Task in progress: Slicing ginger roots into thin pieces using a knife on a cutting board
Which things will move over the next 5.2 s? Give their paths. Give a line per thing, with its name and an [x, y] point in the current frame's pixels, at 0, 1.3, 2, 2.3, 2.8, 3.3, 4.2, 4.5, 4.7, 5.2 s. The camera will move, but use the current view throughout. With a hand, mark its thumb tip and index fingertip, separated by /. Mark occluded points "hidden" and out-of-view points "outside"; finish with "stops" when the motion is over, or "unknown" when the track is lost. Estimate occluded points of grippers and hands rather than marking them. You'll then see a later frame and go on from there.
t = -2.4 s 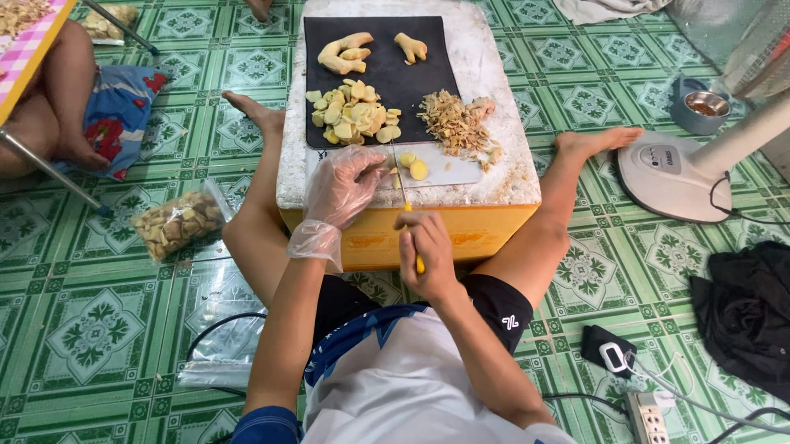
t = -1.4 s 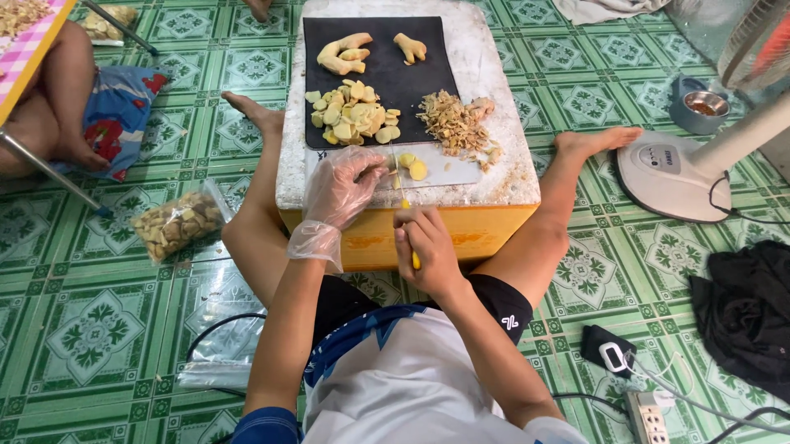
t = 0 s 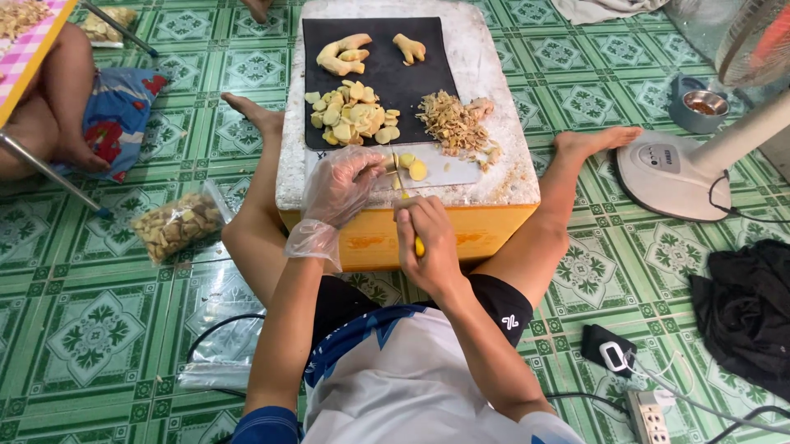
yellow-handled knife: [404, 194] [407, 197] [456, 192] [462, 198] [457, 208] [448, 215] [431, 206] [418, 204] [415, 205] [410, 206]
right hand: [402, 210]/[394, 229] [404, 215]/[399, 236] [495, 201]/[474, 214] [520, 200]/[492, 219] [509, 212]/[479, 234] [481, 230]/[460, 252] [444, 234]/[432, 250] [424, 232]/[416, 248] [417, 232]/[412, 247] [407, 232]/[404, 247]

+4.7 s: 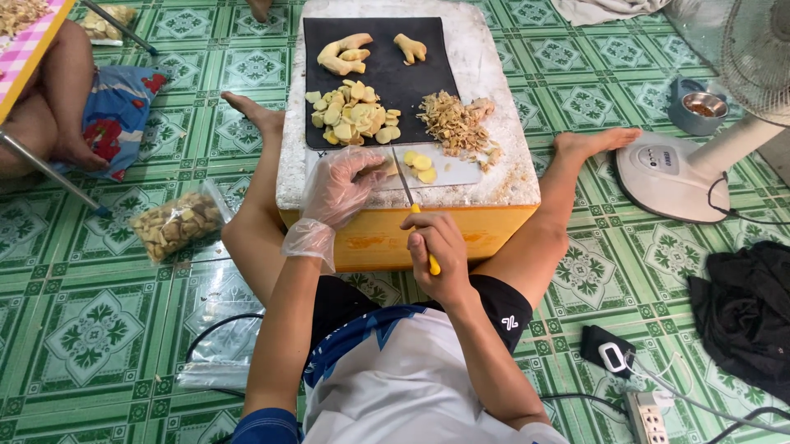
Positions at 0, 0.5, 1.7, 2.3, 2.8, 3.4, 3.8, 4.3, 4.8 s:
yellow-handled knife: [413, 206] [409, 207] [403, 198] [400, 189] [398, 185] [402, 192] stops
right hand: [415, 233]/[409, 248] [405, 233]/[402, 247] [396, 217]/[393, 233] [390, 205]/[391, 224] [388, 201]/[387, 216] [396, 210]/[390, 226] stops

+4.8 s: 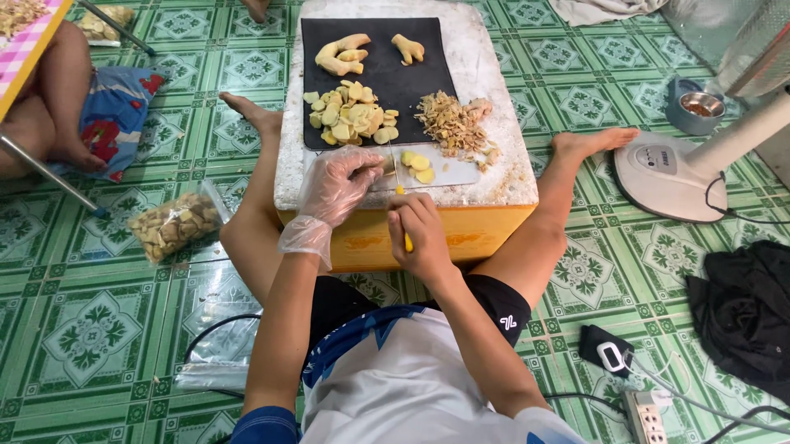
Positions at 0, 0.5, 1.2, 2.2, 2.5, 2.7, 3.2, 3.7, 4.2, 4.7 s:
yellow-handled knife: [400, 190] [398, 189] [403, 207] [404, 206] [403, 202] [403, 208] stops
right hand: [390, 209]/[391, 225] [388, 210]/[390, 223] [395, 231]/[394, 248] [393, 230]/[393, 246] [393, 221]/[392, 240] [394, 230]/[395, 250] stops

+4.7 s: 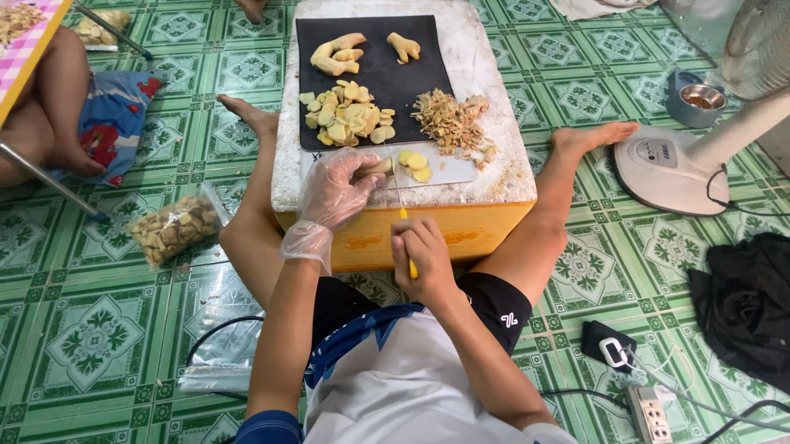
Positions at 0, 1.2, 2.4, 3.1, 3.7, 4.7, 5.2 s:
yellow-handled knife: [402, 211] [399, 200] [398, 198] [404, 209] [410, 220] [439, 223] [447, 228]
right hand: [394, 234]/[393, 253] [387, 222]/[390, 237] [389, 219]/[393, 238] [399, 232]/[396, 253] [404, 243]/[403, 261] [453, 240]/[445, 255] [482, 248]/[468, 269]

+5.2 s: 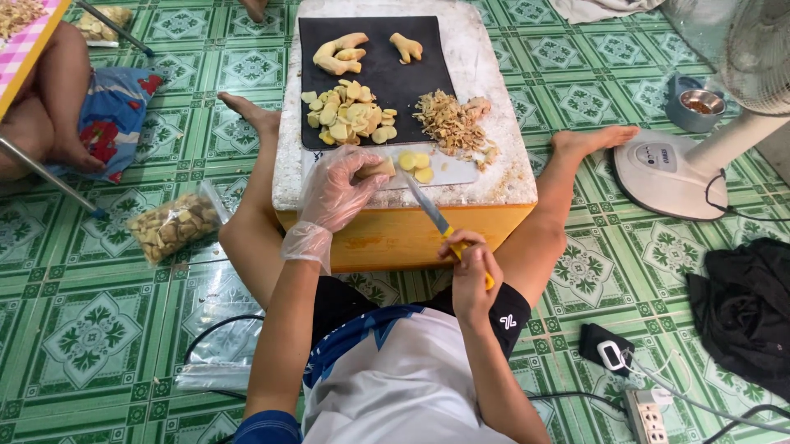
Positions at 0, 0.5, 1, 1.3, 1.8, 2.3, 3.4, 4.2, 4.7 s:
yellow-handled knife: [446, 228] [415, 207] [408, 212] [407, 213] [406, 214] [404, 215] [404, 217] [406, 191] [403, 188]
left hand: [387, 179]/[381, 163] [379, 175]/[383, 160] [376, 174]/[381, 158] [379, 176]/[379, 159] [375, 177]/[380, 160] [376, 177]/[381, 159] [374, 178]/[380, 160] [382, 164]/[380, 147] [385, 166]/[383, 149]
right hand: [481, 248]/[467, 269] [422, 236]/[414, 252] [410, 245]/[404, 258] [405, 246]/[402, 258] [404, 248]/[400, 261] [402, 248]/[399, 260] [398, 249]/[395, 262] [406, 231]/[403, 194] [413, 229]/[412, 188]

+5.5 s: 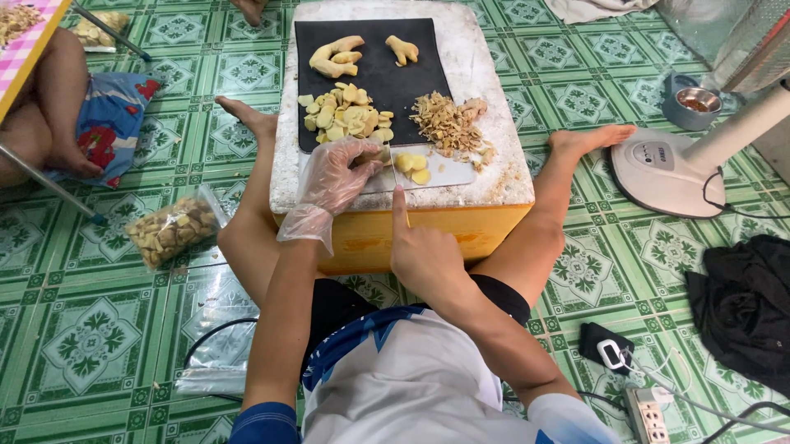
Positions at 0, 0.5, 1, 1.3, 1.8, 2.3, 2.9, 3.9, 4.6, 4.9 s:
yellow-handled knife: [397, 191] [399, 183] [418, 184] [422, 180] [419, 184] [416, 183] stops
left hand: [379, 163]/[379, 147] [379, 169]/[382, 150] [388, 176]/[376, 165] [386, 172]/[372, 171] [384, 178]/[375, 168] stops
right hand: [408, 238]/[403, 189] [412, 222]/[405, 183] [422, 202]/[411, 175] [427, 189]/[429, 181] [430, 199]/[413, 174] [432, 197]/[409, 171] [421, 192]/[400, 164] [420, 198]/[407, 173] stops

